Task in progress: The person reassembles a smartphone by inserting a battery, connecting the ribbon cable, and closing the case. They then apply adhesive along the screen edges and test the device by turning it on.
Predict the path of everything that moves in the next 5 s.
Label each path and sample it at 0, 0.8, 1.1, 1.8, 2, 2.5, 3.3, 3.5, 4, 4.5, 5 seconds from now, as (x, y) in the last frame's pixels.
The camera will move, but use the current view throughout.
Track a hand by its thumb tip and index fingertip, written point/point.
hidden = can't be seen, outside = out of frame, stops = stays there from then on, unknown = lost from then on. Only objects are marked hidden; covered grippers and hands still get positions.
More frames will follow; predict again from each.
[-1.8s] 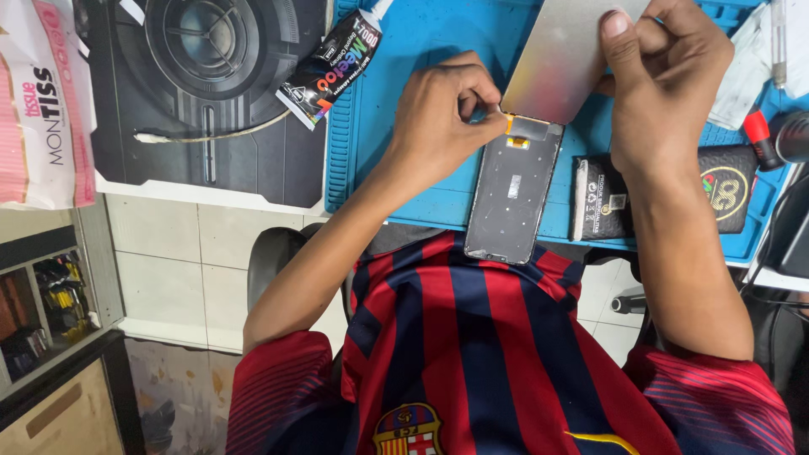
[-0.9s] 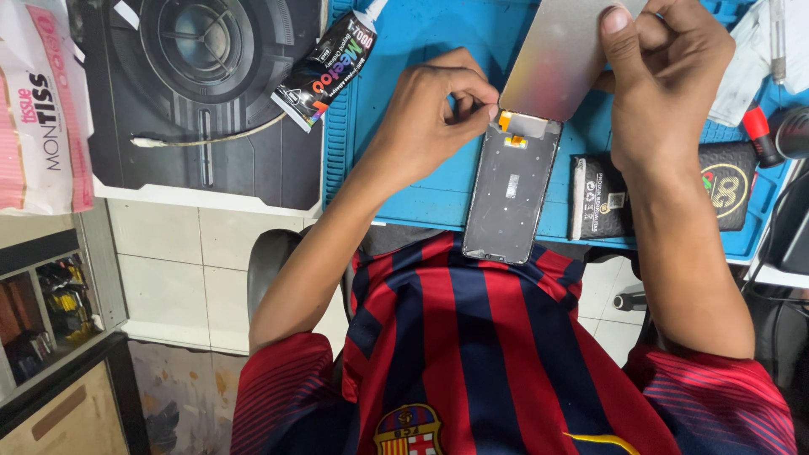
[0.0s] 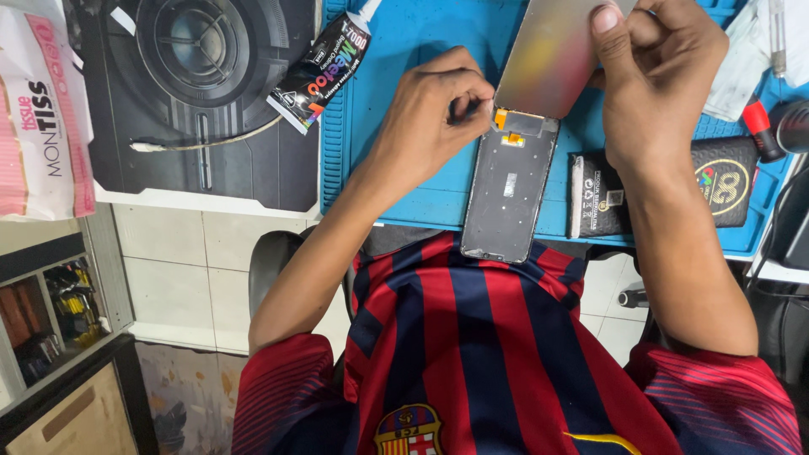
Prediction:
phone screen panel with orange ribbon cable: (559, 42) (561, 42) (561, 43) (558, 43) (559, 44) (561, 44) (559, 45) (558, 46) (549, 51) (544, 115) (546, 160)
left hand: (488, 103)/(486, 97) (475, 93)/(478, 71) (483, 107)/(490, 92) (487, 108)/(483, 102) (485, 108)/(483, 100) (488, 107)/(488, 102) (463, 76)/(469, 79) (453, 47)/(448, 65) (437, 56)/(416, 103) (360, 80)/(361, 120) (360, 83)/(354, 113)
right hand: (602, 8)/(599, 30) (605, 9)/(600, 27) (607, 13)/(602, 27) (604, 9)/(600, 27) (606, 13)/(600, 21) (608, 6)/(603, 16) (605, 8)/(603, 18) (607, 16)/(603, 9) (593, 37)/(602, 48) (564, 119)/(577, 111) (568, 180)/(584, 161)

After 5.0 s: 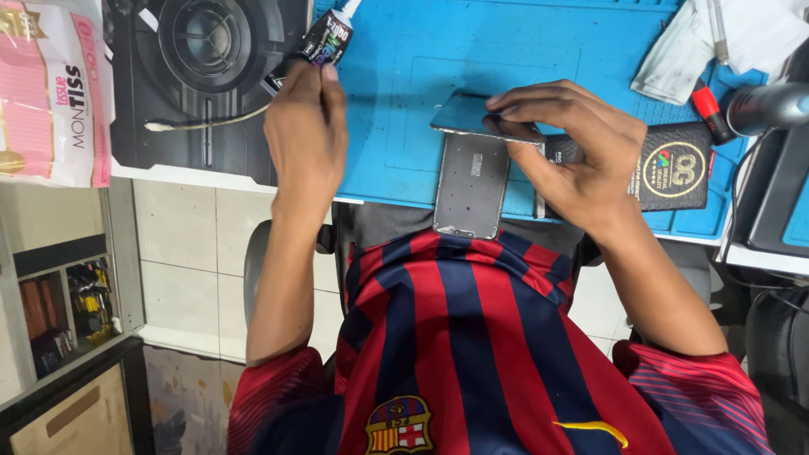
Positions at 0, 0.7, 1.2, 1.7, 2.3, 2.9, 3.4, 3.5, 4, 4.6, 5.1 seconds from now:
black smartphone body: (475, 168) (475, 168) (483, 183) (483, 208) (505, 232) (492, 258) (529, 114) (528, 105) (498, 137) (498, 186) (494, 167)
phone screen panel with orange ribbon cable: (483, 116) (503, 104) (502, 116) (532, 159) (576, 249) (576, 259) (538, 244) (532, 248) (544, 293) (554, 304) (525, 248)
left hand: (331, 63)/(328, 91) (414, 228)/(422, 244) (434, 218)/(485, 222) (422, 242)/(501, 237) (439, 287)/(524, 236) (444, 345)/(507, 219) (442, 177)/(512, 147) (444, 164)/(540, 153) (442, 286)/(569, 184) (464, 320)/(569, 180) (455, 286)/(564, 157)
right hand: (505, 135)/(515, 115) (517, 106)/(533, 95) (516, 113)/(543, 99) (552, 163)/(572, 144) (661, 284)/(700, 247) (636, 283)/(662, 245) (554, 282)/(573, 280) (558, 290)/(565, 294) (605, 320)/(609, 325) (585, 291)/(599, 313) outside/(786, 111)

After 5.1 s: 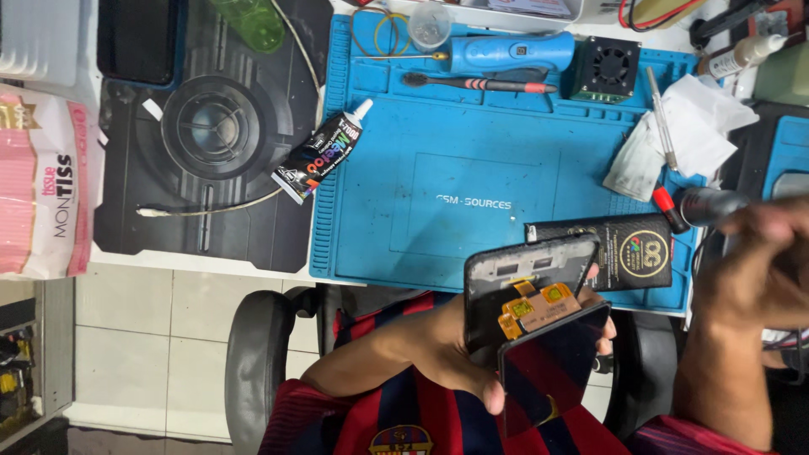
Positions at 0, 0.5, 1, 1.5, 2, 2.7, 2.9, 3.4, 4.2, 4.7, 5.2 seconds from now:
black smartphone body: (521, 291) (533, 281) (539, 283) (535, 283) (528, 277) (556, 294) (548, 292) (541, 286) (546, 273) (566, 260) (573, 260)
phone screen panel with orange ribbon cable: (554, 369) (552, 371) (548, 378) (551, 363) (570, 302) (580, 255) (568, 252) (555, 246) (557, 237) (576, 218) (575, 219)
left hand: (495, 408)/(576, 279) (492, 386)/(587, 295) (493, 380)/(577, 338) (502, 375)/(587, 289) (542, 362)/(524, 213) (570, 299)/(546, 228) (563, 283)/(541, 226) (571, 277)/(527, 222) (570, 279)/(522, 219) (583, 287)/(539, 211) (583, 279)/(540, 214)
right hand: (759, 216)/(734, 232) (684, 218)/(657, 186) outside/(583, 270) (728, 263)/(704, 243) (706, 197)/(701, 204) (598, 290)/(598, 254) (594, 296)/(595, 257) (595, 286)/(593, 258) (603, 268)/(602, 247) (621, 218)/(617, 210) (619, 220)/(617, 213)

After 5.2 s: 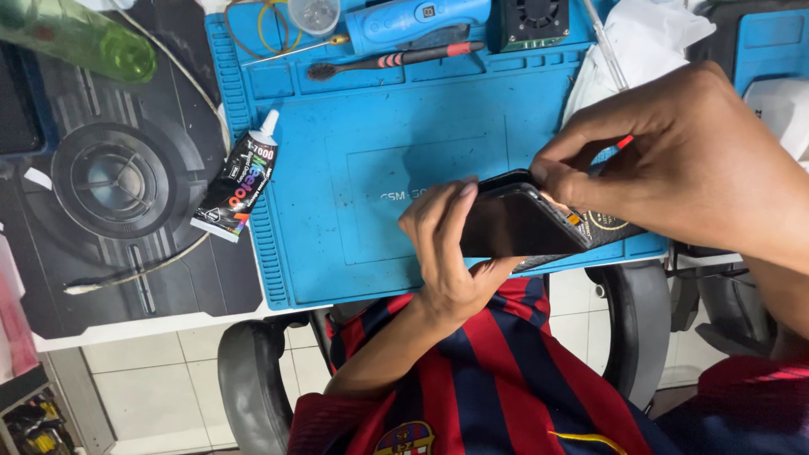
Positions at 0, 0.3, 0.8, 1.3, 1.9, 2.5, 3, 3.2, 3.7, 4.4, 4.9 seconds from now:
black smartphone body: (521, 225) (517, 227) (516, 233) (512, 236) (508, 240) stops
phone screen panel with orange ribbon cable: (512, 179) (508, 184) (507, 191) (504, 196) (501, 202) (501, 204) (497, 203) (498, 203) (494, 205) (504, 210) (502, 207)
left hand: (540, 238)/(469, 189) (537, 234)/(466, 189) (537, 244)/(466, 195) (528, 234)/(463, 195) (509, 228)/(463, 198) (507, 227)/(459, 204) (494, 221)/(456, 205) stops
right hand: (553, 175)/(550, 165) (552, 195)/(549, 174) (562, 215)/(549, 184) (568, 224)/(550, 190) (590, 231)/(559, 197) (588, 227)/(577, 211) (577, 230)/(574, 213) (573, 237)/(573, 220) (593, 241)/(579, 213) (577, 249)/(580, 231) (596, 235)/(578, 213)

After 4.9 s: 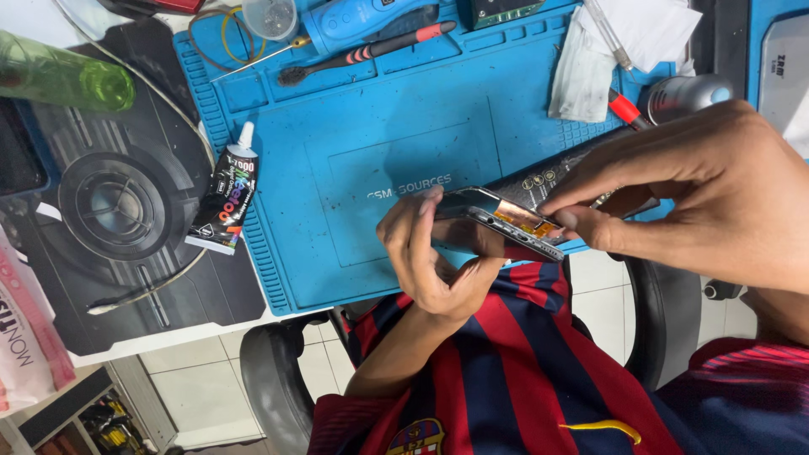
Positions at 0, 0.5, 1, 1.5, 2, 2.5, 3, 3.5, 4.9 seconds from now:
phone screen panel with orange ribbon cable: (478, 198) (484, 201) (496, 203) (489, 203) (489, 203) (494, 202) (488, 202) (489, 202) (482, 195)
left hand: (477, 215)/(426, 201) (474, 217)/(432, 202) (478, 220)/(447, 205) (479, 222)/(437, 206) (474, 219)/(438, 206) (479, 221)/(444, 204) (475, 217)/(437, 203) (477, 219)/(439, 204) (478, 211)/(430, 199)
right hand: (574, 221)/(553, 199) (573, 227)/(562, 204) (573, 244)/(575, 222) (577, 215)/(566, 200) (565, 237)/(563, 213) (569, 236)/(569, 213) (579, 224)/(562, 207) (566, 238)/(566, 215) (575, 196)/(554, 173)

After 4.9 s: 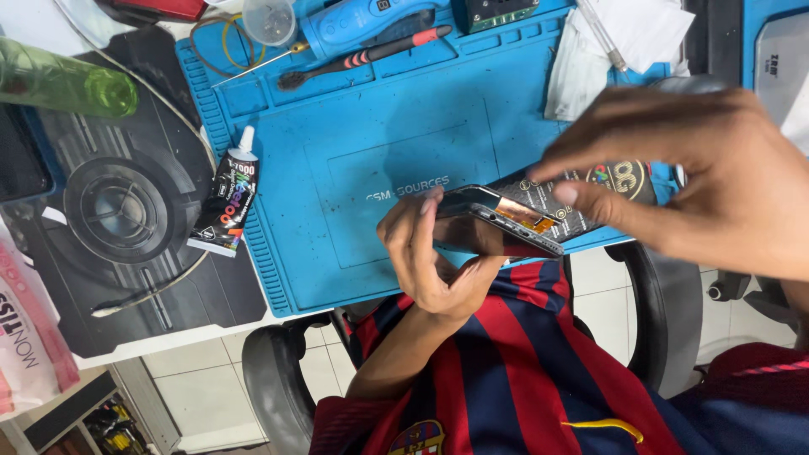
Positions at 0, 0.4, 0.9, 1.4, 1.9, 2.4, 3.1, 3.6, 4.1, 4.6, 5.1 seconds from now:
right hand: (571, 194)/(550, 172) (562, 214)/(549, 200) (556, 226)/(545, 201) (574, 226)/(543, 197) (565, 224)/(545, 201) (563, 230)/(552, 202) (578, 203)/(552, 192) (566, 217)/(545, 199) (567, 212)/(554, 195) (569, 221)/(554, 200) (558, 237)/(560, 210)

